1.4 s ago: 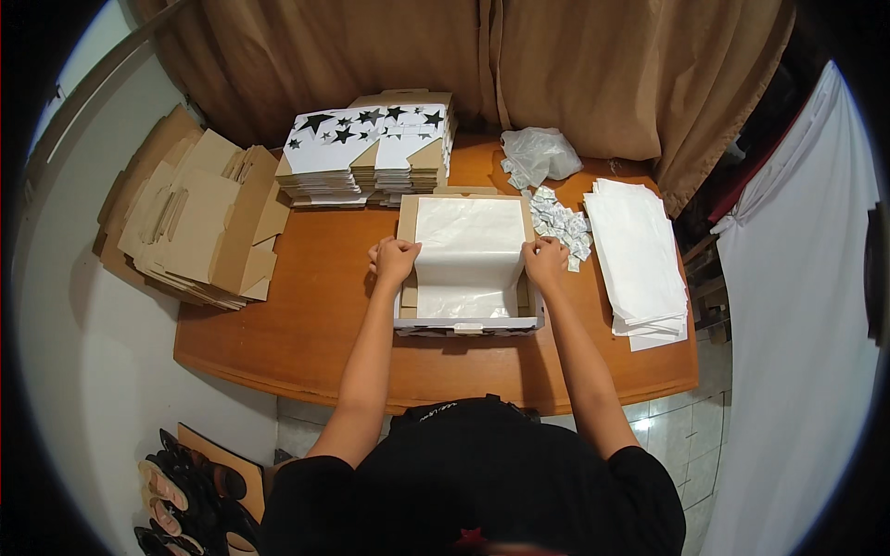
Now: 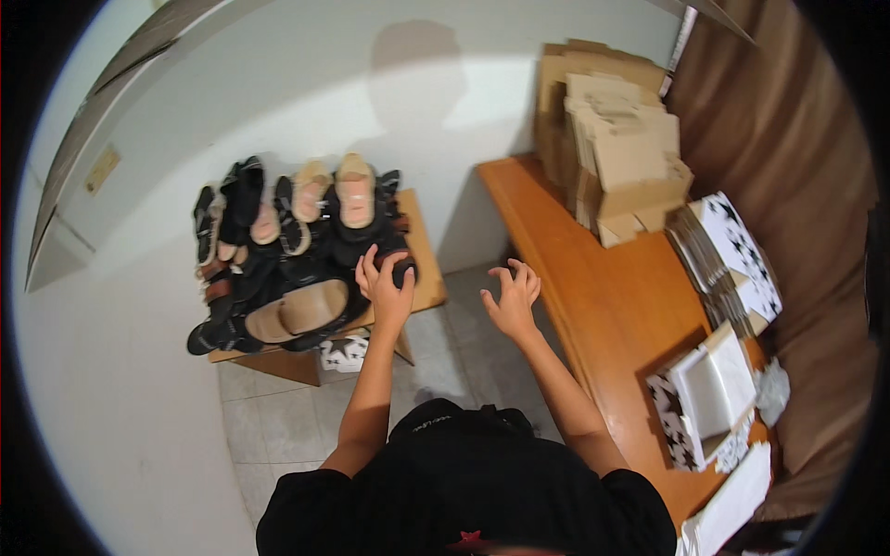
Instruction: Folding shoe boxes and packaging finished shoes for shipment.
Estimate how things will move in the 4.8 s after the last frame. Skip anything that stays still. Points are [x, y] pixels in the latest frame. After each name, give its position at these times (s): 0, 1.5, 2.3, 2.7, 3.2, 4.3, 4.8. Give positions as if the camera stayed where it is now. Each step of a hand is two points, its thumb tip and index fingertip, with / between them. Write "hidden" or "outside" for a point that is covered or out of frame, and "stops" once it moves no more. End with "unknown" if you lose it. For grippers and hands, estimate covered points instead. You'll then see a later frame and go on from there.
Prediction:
beige espadrille shoe: [310, 192] [309, 186] [340, 194] [430, 240] [602, 305] [700, 385] [723, 379]
beige espadrille shoe: [356, 193] [362, 186] [390, 171] [459, 225] [573, 338] [676, 395] [709, 395]
left hand: [411, 275]/[405, 260] [328, 216]/[299, 180] [326, 219]/[336, 205] [400, 230]/[427, 240] [541, 291]/[571, 302] [665, 375]/[681, 377] [688, 379]/[714, 372]
right hand: [487, 294]/[497, 273] [359, 222]/[388, 187] [393, 219]/[409, 193] [495, 269]/[502, 225] [633, 358]/[632, 328] [673, 436]/[713, 406] [695, 414]/[743, 364]

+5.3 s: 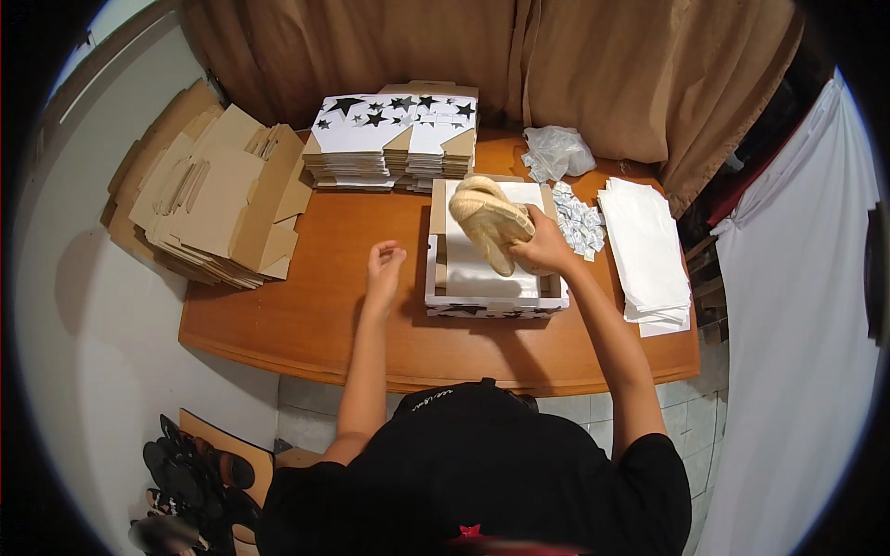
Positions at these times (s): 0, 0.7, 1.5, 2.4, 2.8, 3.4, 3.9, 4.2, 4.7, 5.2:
white tissue paper sheet: [480, 261] [480, 261] [480, 261] [480, 261] [480, 261] [480, 261] [490, 220] [502, 220] [500, 262] [496, 274]
beige espadrille shoe: [487, 199] [470, 246] [484, 269] [494, 264] [502, 262] [491, 265] [491, 265] [491, 265] hidden hidden
beige espadrille shoe: [489, 229] [470, 267] [478, 287] [485, 287] [493, 283] [482, 286] [482, 286] [482, 286] [482, 286] hidden
small silica gel packet: hidden hidden hidden [578, 244] [580, 241] [472, 255] hidden hidden hidden hidden
left hand: [409, 252]/[406, 239] [419, 281]/[421, 260] [452, 291]/[435, 258] [534, 293]/[523, 255] [494, 272]/[487, 246] [448, 239]/[443, 225] [456, 219]/[444, 200] [457, 225]/[441, 197] [438, 255]/[446, 248] [453, 274]/[438, 238]
right hand: [506, 250]/[517, 210] [491, 276]/[503, 253] [484, 304]/[490, 250] [570, 249]/[582, 239] [574, 242]/[581, 242] [480, 253]/[479, 241] [525, 225]/[546, 216] [537, 231]/[540, 223] [556, 267]/[556, 263] [544, 278]/[559, 257]

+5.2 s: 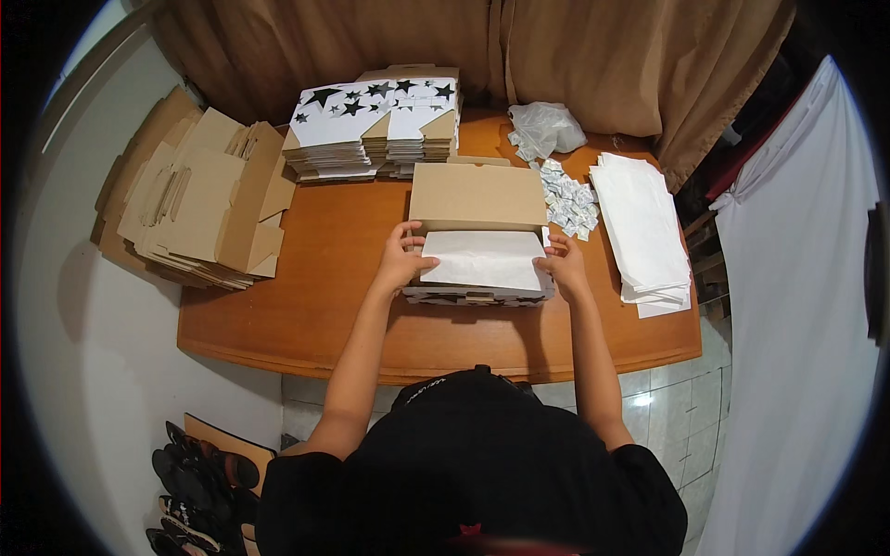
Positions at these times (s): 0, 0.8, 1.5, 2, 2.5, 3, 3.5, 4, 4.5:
left hand: [437, 262]/[420, 226] [417, 276]/[430, 255] [448, 273]/[448, 264] [415, 300]/[412, 282] [415, 280]/[409, 269] [442, 310]/[432, 300] [448, 303]/[426, 285] [447, 294]/[431, 276] [450, 298]/[448, 286]
right hand: [533, 261]/[549, 238] [538, 280]/[540, 255] [549, 221]/[553, 208] [537, 210]/[554, 200] [550, 211]/[561, 200] [522, 302]/[539, 277] [507, 293]/[521, 276] [505, 296]/[517, 279] [498, 307]/[504, 292]

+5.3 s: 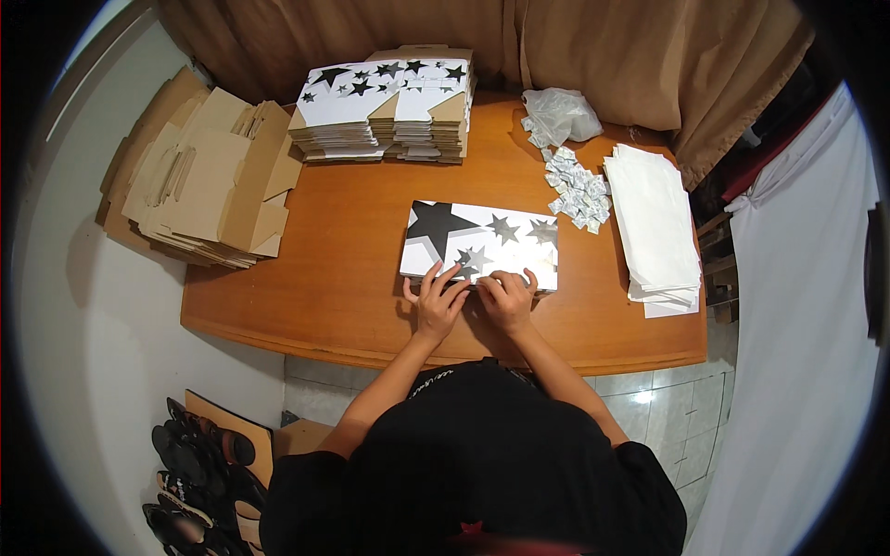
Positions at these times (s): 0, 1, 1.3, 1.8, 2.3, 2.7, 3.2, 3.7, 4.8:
white shoe box with black stars: [480, 246] [446, 274] [411, 288] [240, 327] hidden hidden hidden hidden hidden
left hand: [467, 292]/[468, 284] [420, 302]/[391, 281] [404, 330]/[398, 318] [276, 386]/[245, 350] [101, 321]/[65, 284] unknown
right hand: [480, 286]/[482, 281] [500, 313]/[498, 273] [464, 348]/[464, 289] [325, 370]/[323, 308] [130, 320]/[119, 233] unknown

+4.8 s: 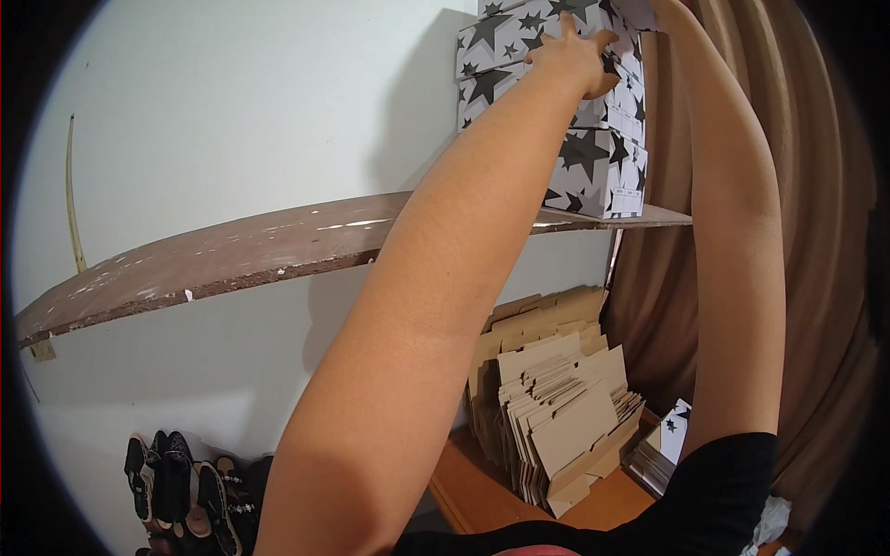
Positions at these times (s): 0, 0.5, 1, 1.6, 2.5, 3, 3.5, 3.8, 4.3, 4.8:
white shoe box with black stars: [570, 6] [561, 6] [539, 5] [542, 10] hidden hidden hidden hidden hidden hidden
white shoe box with black stars: [674, 428] [674, 428] [674, 428] [674, 428] [674, 428] [674, 428] [704, 452] [700, 453] [702, 449] [749, 438]
left hand: [614, 80]/[610, 36] [610, 82]/[608, 35] [602, 82]/[604, 34] [596, 67]/[589, 19] [681, 79]/[649, 5] [788, 344]/[782, 293] [709, 496]/[706, 483] [707, 487]/[702, 474] [715, 480]/[719, 473] [765, 442]/[771, 437]
right hand: outside outside outside outside [682, 135]/[694, 140] [735, 459]/[744, 456] [729, 503]/[728, 501] [726, 493]/[722, 493] [727, 490]/[731, 487] [728, 506]/[737, 501]

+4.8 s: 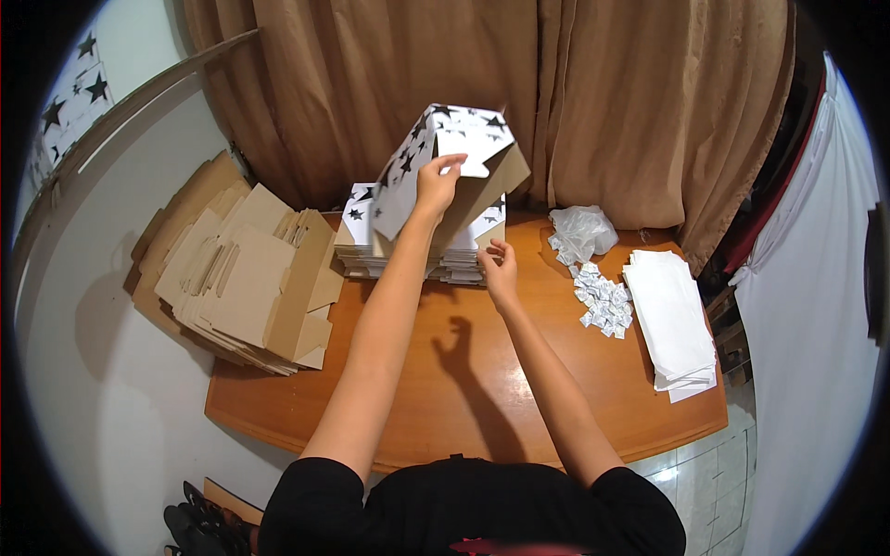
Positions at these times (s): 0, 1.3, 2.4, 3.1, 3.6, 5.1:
white shoe box with black stars: [445, 174] [477, 373] [500, 388] [499, 395] [503, 390] [494, 388]
left hand: [457, 166]/[464, 158] [392, 376]/[393, 374] [408, 405]/[393, 390] [466, 436]/[435, 383] [461, 429]/[435, 385] [491, 430]/[476, 381]
right hand: [478, 250]/[492, 238] [562, 356]/[567, 351] [596, 379]/[606, 368] [577, 377]/[589, 338] [564, 396]/[569, 369] [543, 393]/[568, 358]

